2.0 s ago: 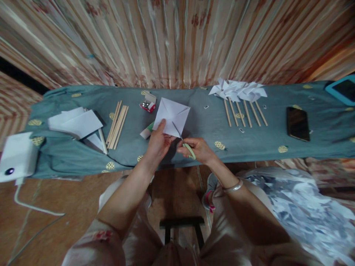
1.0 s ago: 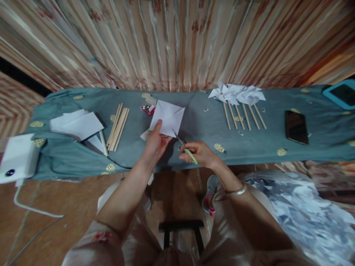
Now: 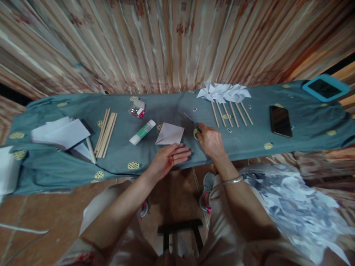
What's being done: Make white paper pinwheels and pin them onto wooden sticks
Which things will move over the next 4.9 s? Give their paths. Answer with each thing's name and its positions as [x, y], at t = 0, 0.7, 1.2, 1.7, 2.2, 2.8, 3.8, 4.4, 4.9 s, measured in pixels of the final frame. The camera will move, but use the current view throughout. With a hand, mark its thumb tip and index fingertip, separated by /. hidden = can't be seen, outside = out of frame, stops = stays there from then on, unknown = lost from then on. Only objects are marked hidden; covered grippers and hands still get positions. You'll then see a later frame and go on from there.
green and white glue stick: [144, 132] [144, 131] [176, 137] [190, 131] [188, 131] [181, 122] [175, 122] [172, 124] [176, 124]
white glue stick cap: [134, 140] [134, 140] [164, 147] [150, 139] [148, 142] [145, 145] stops
left hand: [178, 143]/[183, 146] [142, 139]/[140, 134] [170, 145]/[171, 143] [158, 142]/[159, 134] [155, 141]/[156, 128] [179, 159]/[178, 142] unknown
right hand: [199, 134]/[199, 126] [198, 132]/[196, 129] [172, 142]/[168, 141] [189, 123]/[184, 130] [185, 131]/[181, 133] [171, 127]/[178, 132] [165, 128]/[174, 132] [164, 132]/[171, 134] [167, 131]/[175, 134]

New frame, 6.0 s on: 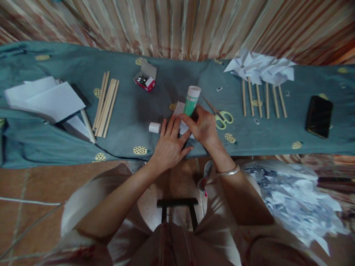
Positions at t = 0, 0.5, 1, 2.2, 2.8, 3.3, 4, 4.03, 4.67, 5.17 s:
green and white glue stick: [191, 103] [195, 100] [189, 101] [224, 104] [222, 109] [218, 109] [210, 106] [209, 106] [196, 101] [191, 102]
white glue stick cap: [155, 128] [155, 128] [155, 128] hidden [150, 124] [173, 123] [189, 145] stops
right hand: [180, 114]/[186, 116] [184, 110]/[191, 114] [177, 111]/[187, 116] [212, 103]/[212, 108] [213, 111]/[212, 109] [212, 108]/[210, 109] [198, 111]/[201, 118] [197, 111]/[200, 117] [184, 110]/[191, 113] [180, 111]/[187, 113]

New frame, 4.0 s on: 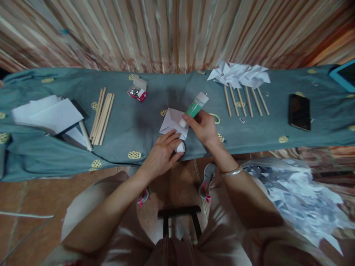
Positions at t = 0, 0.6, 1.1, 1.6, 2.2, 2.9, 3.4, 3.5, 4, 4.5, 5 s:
green and white glue stick: [194, 109] [183, 107] [179, 108] [177, 109] [200, 102] [192, 116] [190, 119] [190, 119] [186, 122] [159, 116] [142, 115]
white glue stick cap: [180, 147] [180, 149] [181, 149] [181, 149] [179, 148] [170, 130] [172, 131] [171, 131] [171, 132] [146, 127] [132, 126]
left hand: [182, 152]/[184, 143] [183, 154]/[184, 145] [183, 155]/[183, 146] [183, 155]/[184, 146] [183, 153]/[184, 143] [178, 134]/[176, 127] [178, 135]/[177, 127] [179, 135]/[177, 127] [177, 136]/[175, 127] [157, 125]/[155, 123] [145, 124]/[136, 114]
right hand: [183, 115]/[189, 120] [173, 115]/[181, 118] [170, 117]/[177, 118] [169, 121]/[176, 120] [189, 107]/[192, 115] [186, 120]/[189, 119] [183, 122]/[188, 121] [183, 123]/[187, 121] [176, 128]/[178, 128] [187, 127]/[186, 125] [190, 136]/[182, 131]

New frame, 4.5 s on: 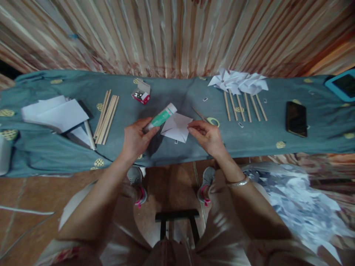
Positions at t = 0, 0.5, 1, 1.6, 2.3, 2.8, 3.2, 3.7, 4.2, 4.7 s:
white paper square for a pinwheel: [176, 127] [176, 127] [178, 126] [184, 137] stops
green and white glue stick: [161, 118] [144, 116] [147, 119] stops
white glue stick cap: [148, 128] [135, 126] [138, 129] stops
left hand: [159, 127]/[157, 125] [148, 125]/[139, 115] [179, 139]/[180, 138] [181, 149]/[183, 148] [181, 150]/[184, 149] [181, 149]/[183, 148] [181, 149]/[183, 147] stops
right hand: [188, 130]/[187, 128] [190, 138]/[183, 133] [190, 139]/[182, 133] [186, 147]/[186, 146] [185, 145]/[186, 148] [184, 147]/[187, 147] [183, 147]/[186, 145] [184, 147]/[182, 142] [188, 149]/[179, 142] [195, 146]/[188, 135]

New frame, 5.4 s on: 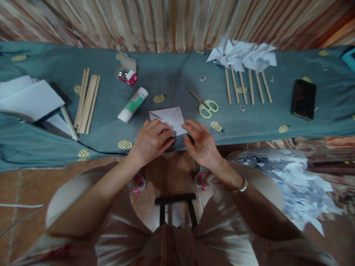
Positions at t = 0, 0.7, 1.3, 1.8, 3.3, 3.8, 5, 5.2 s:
left hand: [174, 138]/[173, 134] [171, 142]/[171, 142] [172, 145]/[177, 140] [172, 144]/[176, 141] [173, 144]/[175, 143] [172, 145]/[172, 144] [174, 144]/[175, 140] [173, 142]/[174, 139]
right hand: [186, 135]/[180, 127] [184, 136]/[180, 135] [177, 131]/[175, 134] [177, 132]/[176, 134] [178, 138]/[172, 132] [173, 137]/[166, 134] [187, 139]/[179, 131] [185, 141]/[179, 131]

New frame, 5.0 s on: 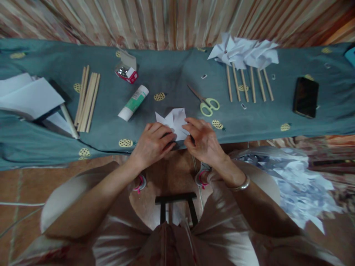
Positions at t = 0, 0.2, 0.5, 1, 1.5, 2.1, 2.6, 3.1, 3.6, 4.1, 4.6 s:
right hand: [188, 137]/[180, 129] [186, 139]/[180, 130] [188, 138]/[183, 131] [184, 135]/[182, 135] [180, 130]/[178, 133] [180, 132]/[179, 132] [180, 135]/[176, 133] [178, 135]/[173, 134] [180, 137]/[172, 134] [175, 133]/[168, 134] [187, 135]/[177, 127]

